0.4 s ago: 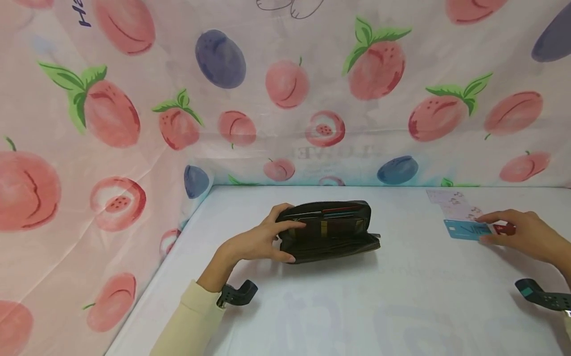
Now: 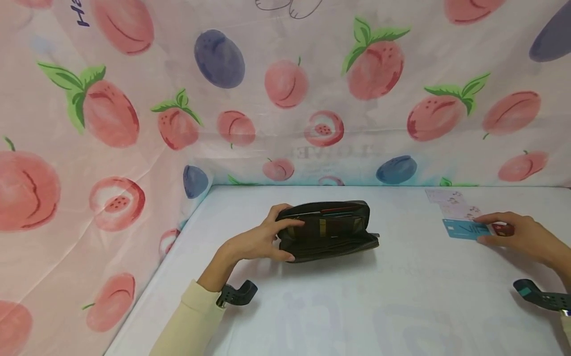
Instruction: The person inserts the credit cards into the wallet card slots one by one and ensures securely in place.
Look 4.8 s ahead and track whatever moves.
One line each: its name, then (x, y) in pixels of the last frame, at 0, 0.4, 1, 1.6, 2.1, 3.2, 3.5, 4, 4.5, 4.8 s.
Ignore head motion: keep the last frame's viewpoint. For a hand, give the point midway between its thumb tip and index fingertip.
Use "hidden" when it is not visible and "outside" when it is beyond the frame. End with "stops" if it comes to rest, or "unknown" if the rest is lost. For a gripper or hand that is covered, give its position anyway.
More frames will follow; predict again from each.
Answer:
blue VIP card: (467, 229) (468, 229) (468, 229) (467, 230) (470, 228) (460, 211) (454, 206) (434, 208) (416, 207) (400, 208)
right hand: (475, 231) (478, 231) (476, 230) (474, 229) (477, 228) (476, 210) (472, 205) (454, 206) (437, 206) (421, 206)

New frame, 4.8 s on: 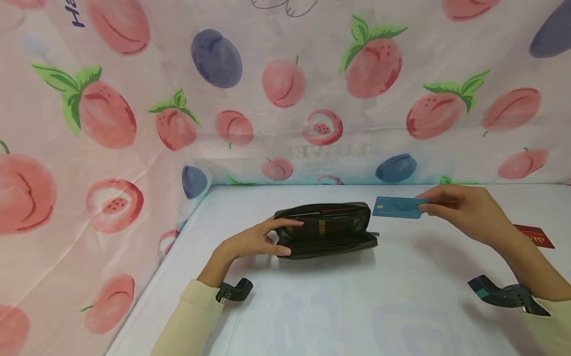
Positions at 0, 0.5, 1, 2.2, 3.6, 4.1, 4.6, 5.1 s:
blue VIP card: (400, 207) (376, 209) (343, 218) (324, 244) (308, 252) (305, 253) stops
right hand: (420, 205) (397, 207) (362, 215) (342, 245) (325, 258) (321, 257) stops

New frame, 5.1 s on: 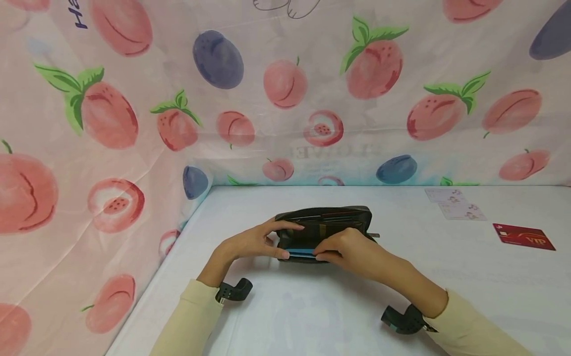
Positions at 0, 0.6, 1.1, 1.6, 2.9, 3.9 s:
right hand: (317, 258) (318, 254) (318, 253) (319, 252) (320, 249) (439, 200)

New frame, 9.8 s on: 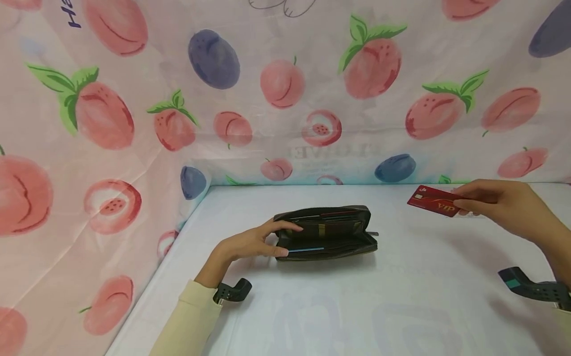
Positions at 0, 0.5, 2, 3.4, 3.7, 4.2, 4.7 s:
red VIP card: (435, 201) (400, 202) (343, 233) (344, 247) (346, 250) stops
right hand: (456, 198) (421, 200) (361, 230) (366, 246) (366, 249) (366, 253) (361, 257)

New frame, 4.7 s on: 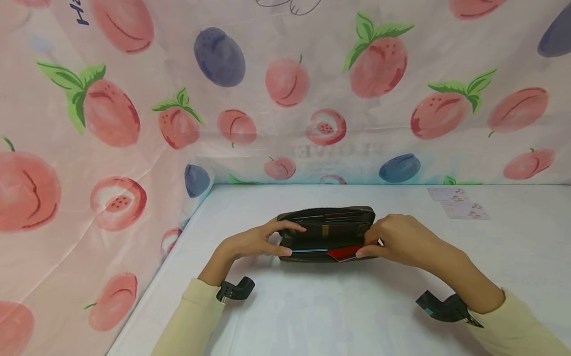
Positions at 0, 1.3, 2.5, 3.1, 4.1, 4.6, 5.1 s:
right hand: (365, 257) (340, 263) (360, 250) (357, 258) (354, 251) (348, 258) (347, 256)

